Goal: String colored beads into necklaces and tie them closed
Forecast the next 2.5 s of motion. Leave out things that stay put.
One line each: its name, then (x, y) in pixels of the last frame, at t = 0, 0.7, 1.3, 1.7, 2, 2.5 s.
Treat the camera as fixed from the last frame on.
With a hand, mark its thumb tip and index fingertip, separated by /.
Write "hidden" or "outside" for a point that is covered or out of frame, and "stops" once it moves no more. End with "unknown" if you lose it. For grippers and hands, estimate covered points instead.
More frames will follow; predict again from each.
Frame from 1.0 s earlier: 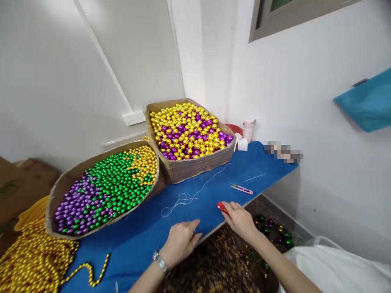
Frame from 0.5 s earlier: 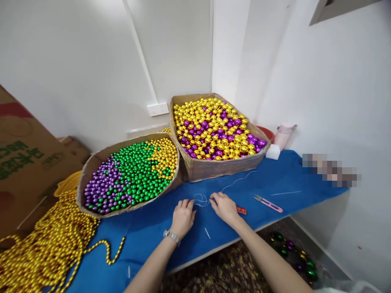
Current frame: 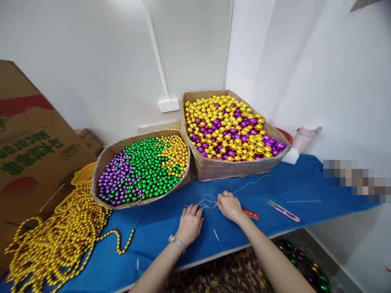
white thread: (214, 199) (238, 203) (235, 206) stops
left hand: (201, 217)/(204, 209) (207, 214)/(208, 207) outside outside outside outside
right hand: (217, 201)/(219, 198) (310, 253)/(306, 257) outside outside outside outside

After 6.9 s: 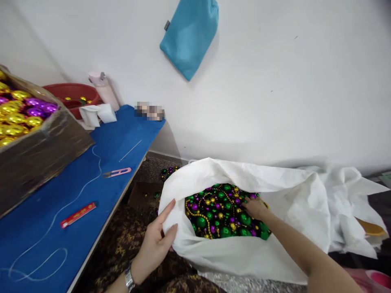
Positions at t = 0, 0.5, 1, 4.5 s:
white sack of bead necklaces: (239, 218) (236, 215) (220, 204) (164, 202)
left hand: (178, 224)/(172, 202) (180, 227)/(176, 201) (184, 228)/(184, 200) (138, 259)/(141, 234)
right hand: (243, 211)/(241, 205) (222, 178)/(223, 175) unknown

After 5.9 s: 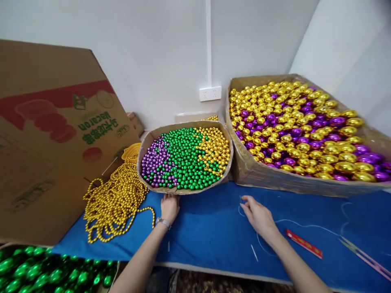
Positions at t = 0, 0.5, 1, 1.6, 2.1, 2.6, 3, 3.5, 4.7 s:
white thread: (278, 221) (267, 224) (267, 221) (280, 225) (284, 228) (281, 229) (267, 235) (274, 236) (280, 237)
long gold bead strand: (116, 199) (115, 211) (112, 214) (117, 227) (103, 258) (104, 248) (104, 237) (102, 240) (92, 255)
left hand: (178, 197)/(177, 197) (211, 243)/(217, 242) (218, 239)/(220, 236) (238, 219)/(240, 223) (239, 222)/(241, 224) (241, 228)/(239, 235) (232, 222)/(229, 226) (236, 229)/(234, 236) (236, 232)/(242, 234)
right hand: (244, 203)/(242, 202) (237, 224)/(235, 228) (243, 221)/(242, 222) (249, 227)/(246, 226) (240, 230)/(242, 223) (243, 228)/(240, 229) (258, 223)/(250, 224) (238, 242)/(233, 244) (241, 234)/(234, 228)

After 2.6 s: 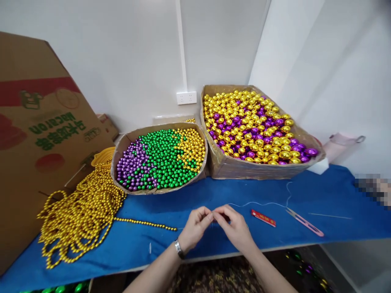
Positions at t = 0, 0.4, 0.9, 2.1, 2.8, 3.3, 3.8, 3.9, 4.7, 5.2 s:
white thread: (243, 206) (234, 213) (238, 213) (242, 212) (223, 214) (245, 210) (237, 216) (237, 217) (233, 220) (233, 219)
long gold bead strand: (81, 218) (79, 217) (78, 216) (69, 224) (71, 223) (76, 219) (92, 212) (90, 214) (77, 214) (75, 214)
short gold bead strand: hidden hidden hidden hidden hidden (165, 231) (190, 243) stops
left hand: (215, 213)/(214, 220) (208, 209)/(206, 214) (211, 215)/(210, 222) (211, 217)/(217, 218) (203, 217)/(206, 220) (196, 227)/(197, 216) (149, 243)/(149, 247) (149, 244)/(149, 248) (150, 246)/(151, 246) (148, 248)/(152, 249)
right hand: (216, 212)/(214, 214) (228, 205)/(222, 208) (213, 225)/(209, 228) (215, 218)/(210, 215) (244, 200)/(238, 200) (212, 218)/(211, 222) (232, 231)/(232, 235) (232, 232)/(232, 236) (233, 234)/(235, 237) (232, 234)/(235, 238)

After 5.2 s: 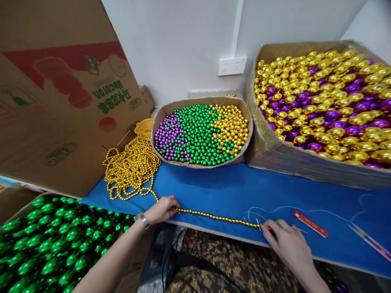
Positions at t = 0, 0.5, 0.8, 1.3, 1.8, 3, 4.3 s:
pink thread snips: (372, 242) (372, 242) (372, 242) (370, 238) (368, 234) (245, 193) (270, 197)
white thread: (270, 212) (271, 206) (292, 206) (300, 190) (279, 193) (270, 189) (262, 190)
long gold bead strand: (132, 167) (130, 171) (131, 169) (138, 163) (142, 160) (134, 169) (131, 168)
short gold bead strand: (218, 217) (231, 191) (242, 183) (302, 186) (323, 184) stops
left hand: (178, 209)/(181, 211) (192, 191)/(193, 193) (205, 190)/(202, 195) (184, 180)/(181, 182) (193, 182)/(190, 184) (192, 180)/(189, 183) (199, 172)/(199, 173)
right hand: (264, 225)/(265, 229) (274, 191)/(270, 188) (208, 194)/(207, 188) (334, 196)/(336, 188) (375, 240)/(376, 235) (247, 196)/(247, 191) (284, 200)/(272, 188)

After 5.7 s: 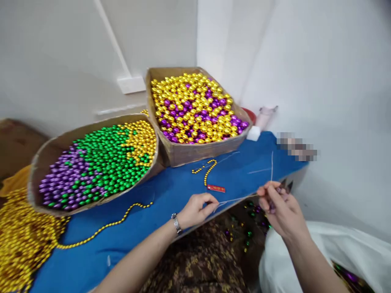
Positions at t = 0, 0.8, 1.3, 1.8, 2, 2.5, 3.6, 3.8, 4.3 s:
pink thread snips: (278, 194) (313, 250) (308, 232) (294, 229) (298, 233) (289, 230) (246, 188) stops
white thread: (238, 199) (254, 221) (259, 207) (260, 221) (260, 221) (259, 221) hidden hidden hidden
long thin needle: (260, 170) (260, 170) (260, 170) (260, 170) (260, 170) (260, 170) (260, 170) (235, 174) (216, 202)
left hand: (217, 205)/(217, 208) (244, 212)/(245, 217) (261, 217)/(262, 222) (258, 216)/(257, 219) (255, 215)/(254, 218) (260, 217)/(258, 221) (214, 194)/(214, 198) (211, 195)/(212, 199) (208, 197)/(210, 201)
right hand: (266, 186)/(261, 188) (297, 247)/(291, 239) (278, 229)/(273, 220) (267, 220)/(268, 229) (273, 229)/(270, 224) (267, 225)/(263, 223) (252, 172)/(253, 170) (241, 180)/(238, 181) (224, 209)/(219, 208)

